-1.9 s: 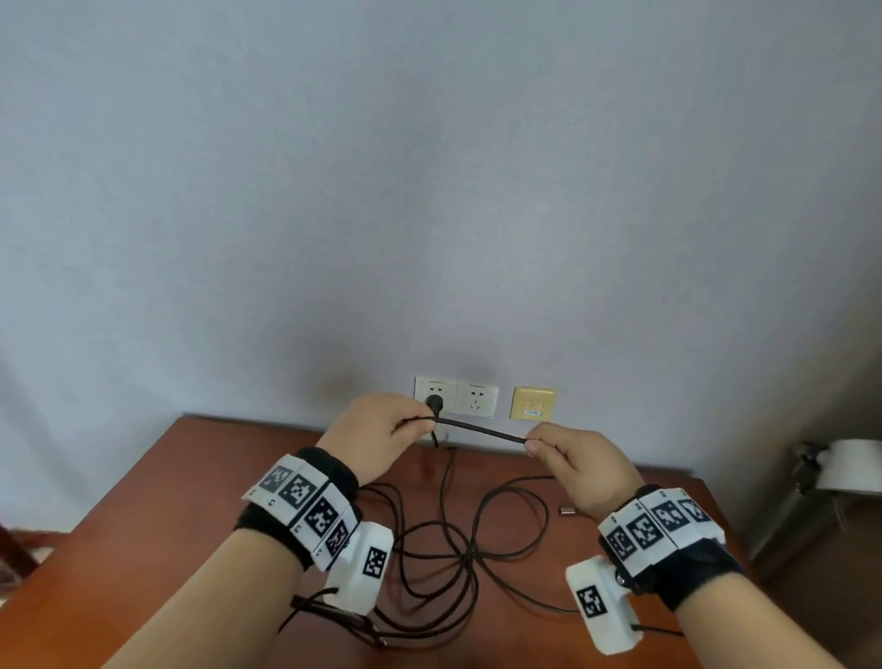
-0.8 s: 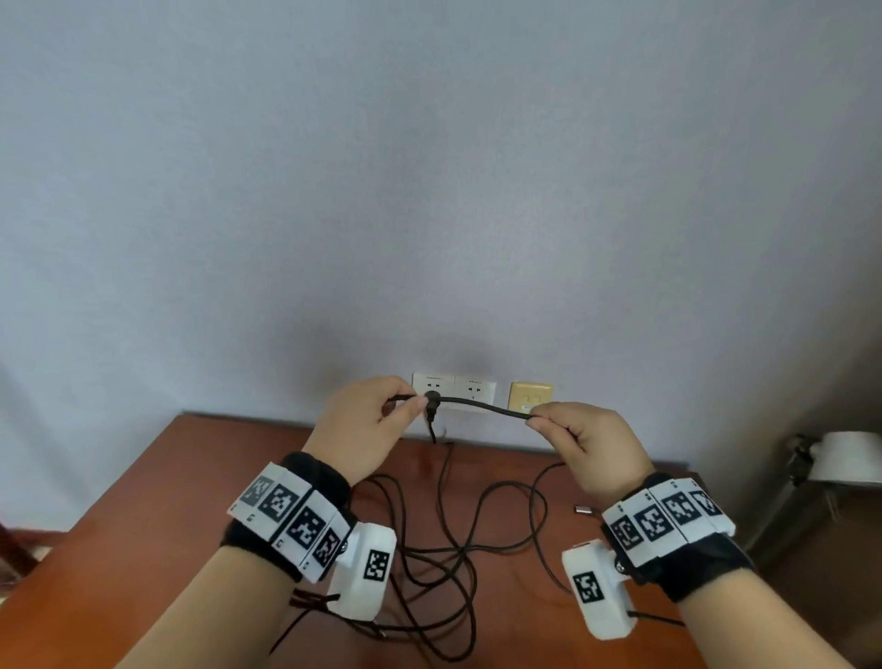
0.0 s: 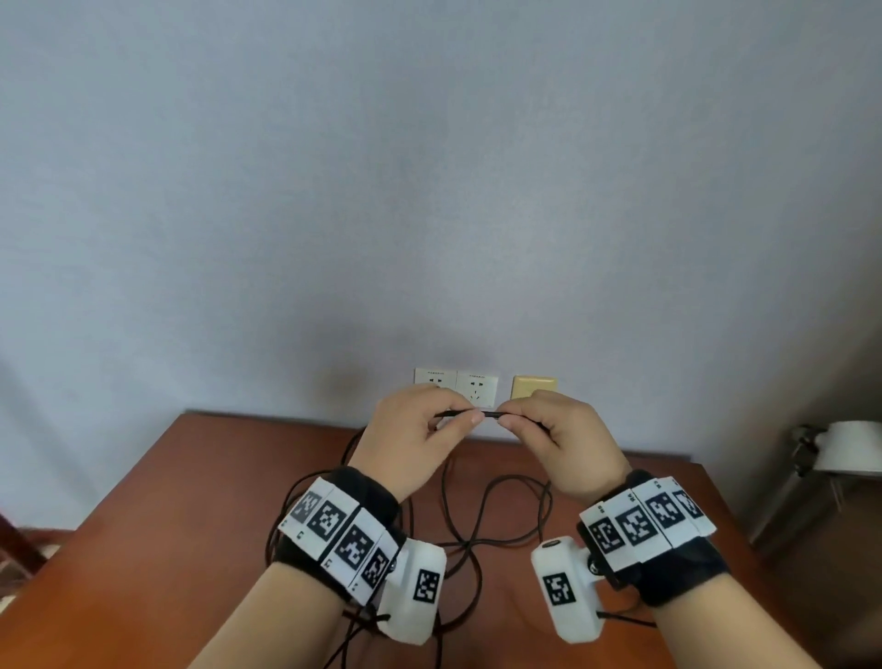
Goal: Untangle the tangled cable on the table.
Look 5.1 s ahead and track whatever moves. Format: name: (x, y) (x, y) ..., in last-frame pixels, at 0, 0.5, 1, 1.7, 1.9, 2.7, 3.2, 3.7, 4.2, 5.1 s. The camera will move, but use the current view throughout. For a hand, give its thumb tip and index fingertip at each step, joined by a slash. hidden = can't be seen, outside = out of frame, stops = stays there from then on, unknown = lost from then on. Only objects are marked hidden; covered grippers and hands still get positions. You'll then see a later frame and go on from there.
left hand: (482, 412)/(481, 420) (442, 397)/(460, 385) (452, 409)/(451, 429) (501, 414)/(499, 424) (468, 412)/(470, 426) (492, 403)/(473, 396) (449, 394)/(434, 405) (484, 396)/(461, 426) (459, 399)/(456, 406) (421, 404)/(433, 415)
right hand: (504, 416)/(491, 417) (520, 408)/(504, 401) (549, 417)/(534, 408) (510, 416)/(489, 410) (526, 417)/(504, 413) (503, 412)/(505, 423) (541, 414)/(531, 429) (527, 414)/(515, 420) (534, 408)/(517, 401) (537, 418)/(532, 421)

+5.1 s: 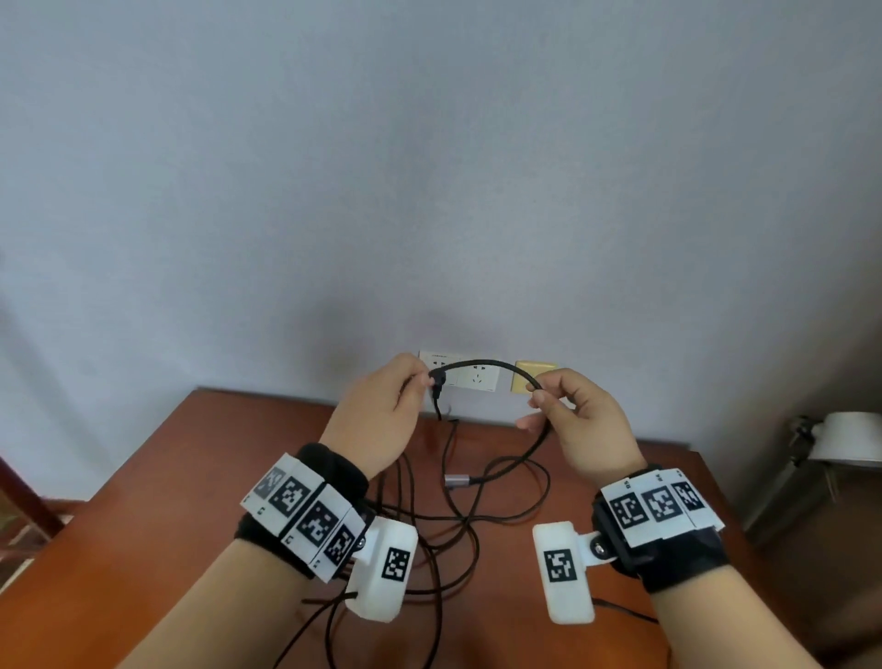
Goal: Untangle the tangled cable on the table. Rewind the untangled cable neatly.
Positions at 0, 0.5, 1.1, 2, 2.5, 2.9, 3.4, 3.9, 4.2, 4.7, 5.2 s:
long black cable: (459, 503) (460, 512) (454, 494) (454, 479) (455, 466) (440, 472) (433, 471) (440, 465) (448, 467) (448, 457) (453, 454)
left hand: (424, 375)/(434, 386) (518, 486)/(485, 427) (458, 380)/(486, 372) (449, 360)/(455, 341) (444, 363)/(455, 333) (425, 342)/(447, 342) (384, 337)/(403, 320) (450, 387)/(477, 385) (475, 412)/(485, 421) (459, 418)/(465, 396) (502, 403)/(509, 407)
right hand: (534, 392)/(529, 395) (503, 354)/(503, 360) (449, 431)/(442, 400) (462, 430)/(468, 457) (457, 438)/(456, 465) (476, 449)/(485, 466) (489, 458)/(477, 470) (449, 419)/(482, 374) (462, 392)/(464, 364) (488, 366)/(501, 372) (484, 358)/(495, 358)

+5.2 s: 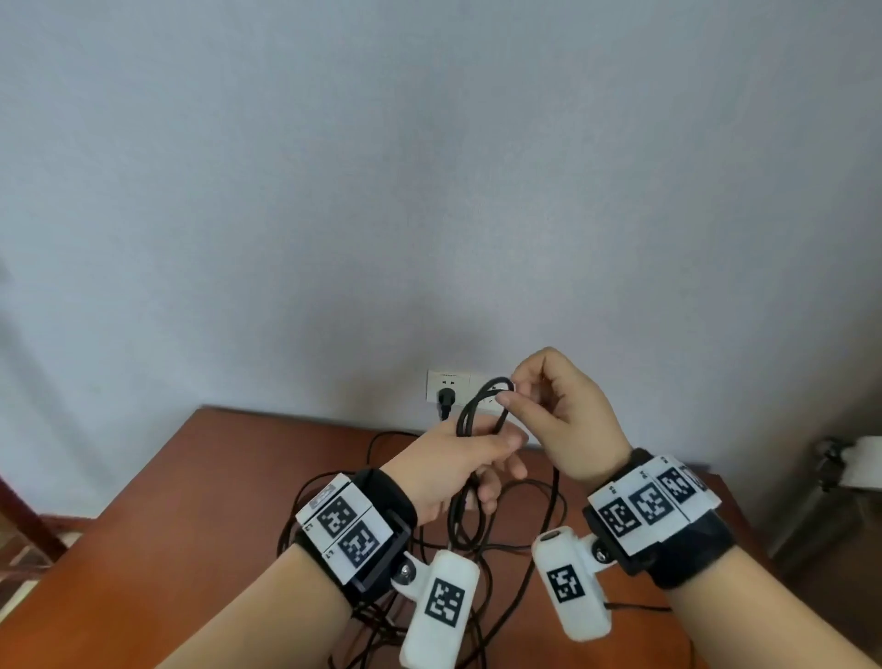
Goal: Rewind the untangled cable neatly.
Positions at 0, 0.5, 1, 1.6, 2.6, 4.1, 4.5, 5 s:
long black cable: (469, 497) (452, 476) (452, 469) (440, 463) (415, 440) (450, 481) (462, 470) (466, 468)
left hand: (521, 440)/(528, 444) (447, 364)/(468, 393) (482, 405)/(492, 401) (441, 395)/(466, 386) (396, 385)/(391, 366) (456, 409)/(477, 418) (484, 420)/(490, 400) (484, 414)/(500, 406)
right hand: (501, 391)/(513, 392) (498, 447)/(484, 450) (481, 449)/(469, 463) (454, 471)/(438, 440) (501, 479)/(510, 501) (530, 438)/(516, 448) (497, 466)/(463, 458) (496, 458)/(462, 447)

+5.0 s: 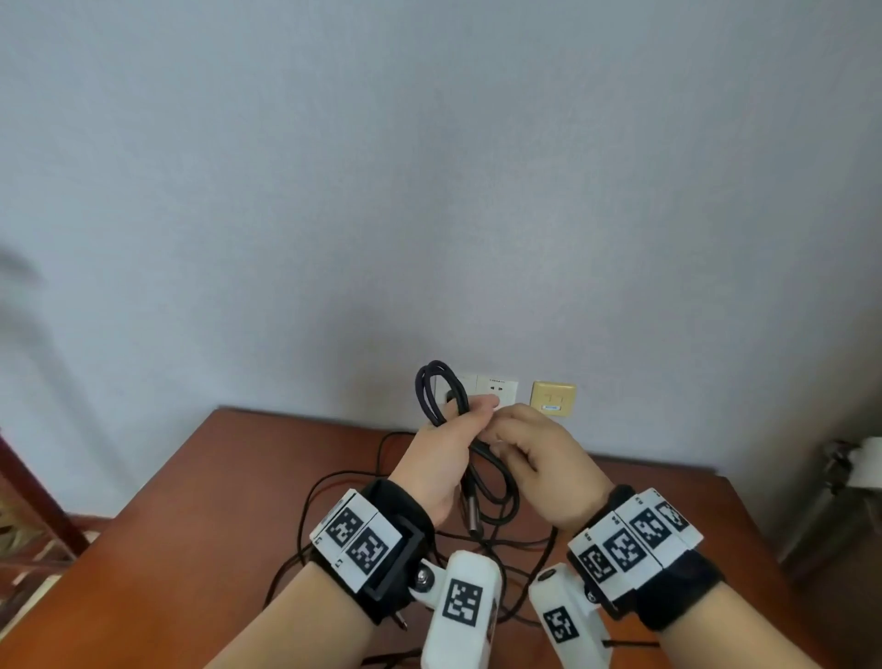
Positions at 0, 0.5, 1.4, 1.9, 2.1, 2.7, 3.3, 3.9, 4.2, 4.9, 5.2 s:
long black cable: (471, 455) (434, 439) (423, 430) (473, 447) (458, 436) (475, 428) (464, 416) (430, 405) (430, 410) (495, 445) (456, 423)
left hand: (488, 405)/(503, 398) (429, 380)/(446, 371) (439, 362)/(445, 380) (513, 453)/(529, 448) (487, 405)/(496, 420) (505, 417)/(516, 391) (487, 389)/(507, 380) (435, 360)/(456, 345) (437, 358)/(452, 370) (547, 441)/(551, 444) (479, 381)/(481, 383)
right hand: (500, 446)/(468, 436) (486, 461)/(481, 482) (499, 477)/(471, 474) (484, 428)/(520, 397) (534, 390)/(537, 380) (511, 425)/(511, 439) (498, 449)/(475, 453) (531, 461)/(546, 481) (546, 456)/(539, 465) (499, 437)/(535, 398) (543, 419)/(529, 423)

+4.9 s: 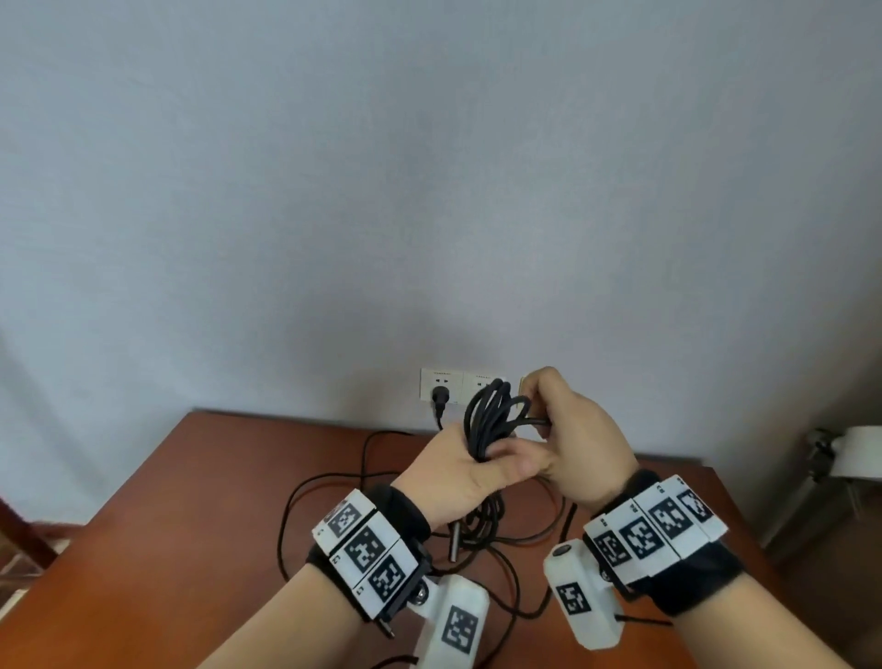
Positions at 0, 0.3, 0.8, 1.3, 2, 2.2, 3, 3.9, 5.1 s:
long black cable: (482, 455) (441, 431) (467, 444) (470, 448) (484, 446) (484, 446) (408, 414) (452, 437) (472, 439)
left hand: (538, 452)/(542, 453) (465, 386)/(467, 387) (500, 418)/(501, 391) (503, 412)/(518, 395) (515, 408)/(538, 413) (521, 432)/(517, 381) (411, 372)/(429, 369) (488, 391)/(481, 437) (503, 410)/(516, 388)
right hand: (487, 447)/(524, 404) (533, 425)/(519, 429) (513, 435)/(482, 383) (498, 448)/(476, 447) (484, 494)/(463, 457) (480, 497)/(464, 481) (524, 471)/(525, 489) (489, 462)/(510, 430) (514, 442)/(476, 411)

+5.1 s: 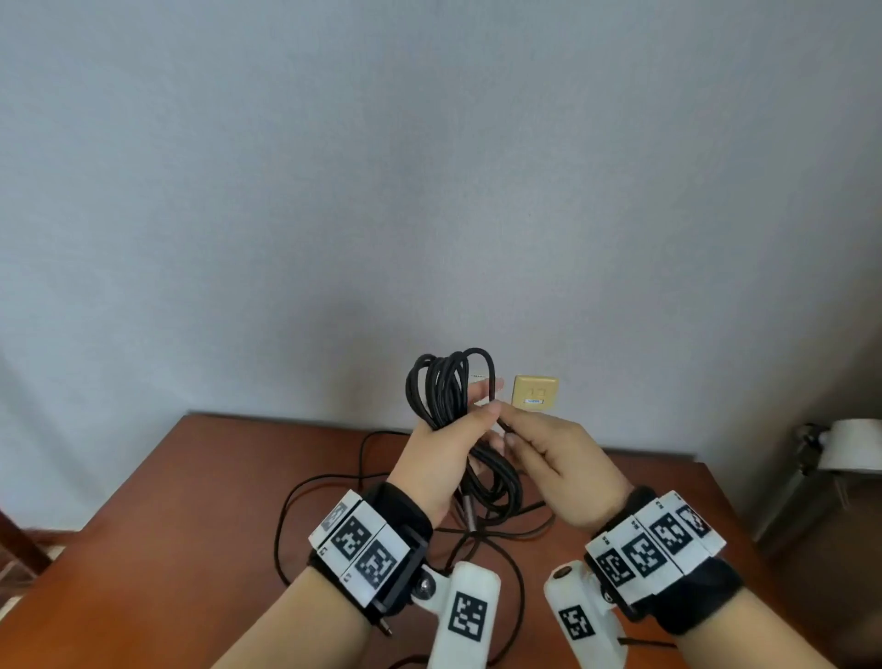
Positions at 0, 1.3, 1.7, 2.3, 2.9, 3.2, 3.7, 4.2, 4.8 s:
long black cable: (466, 435) (385, 402) (401, 404) (468, 450) (437, 440) (449, 455) (454, 462) (431, 428) (360, 403)
left hand: (495, 406)/(508, 384) (390, 364)/(403, 376) (413, 366)/(428, 375) (509, 455)/(512, 457) (471, 398)/(465, 420) (483, 428)/(487, 422) (483, 431)/(497, 443) (447, 389)/(466, 409) (370, 373)/(376, 365)
right hand: (506, 436)/(470, 407) (541, 452)/(528, 448) (517, 461)/(496, 461) (487, 441)/(519, 404) (530, 427)/(509, 414) (516, 437)/(477, 393) (508, 448)/(472, 421) (489, 463)/(477, 453) (519, 485)/(527, 498)

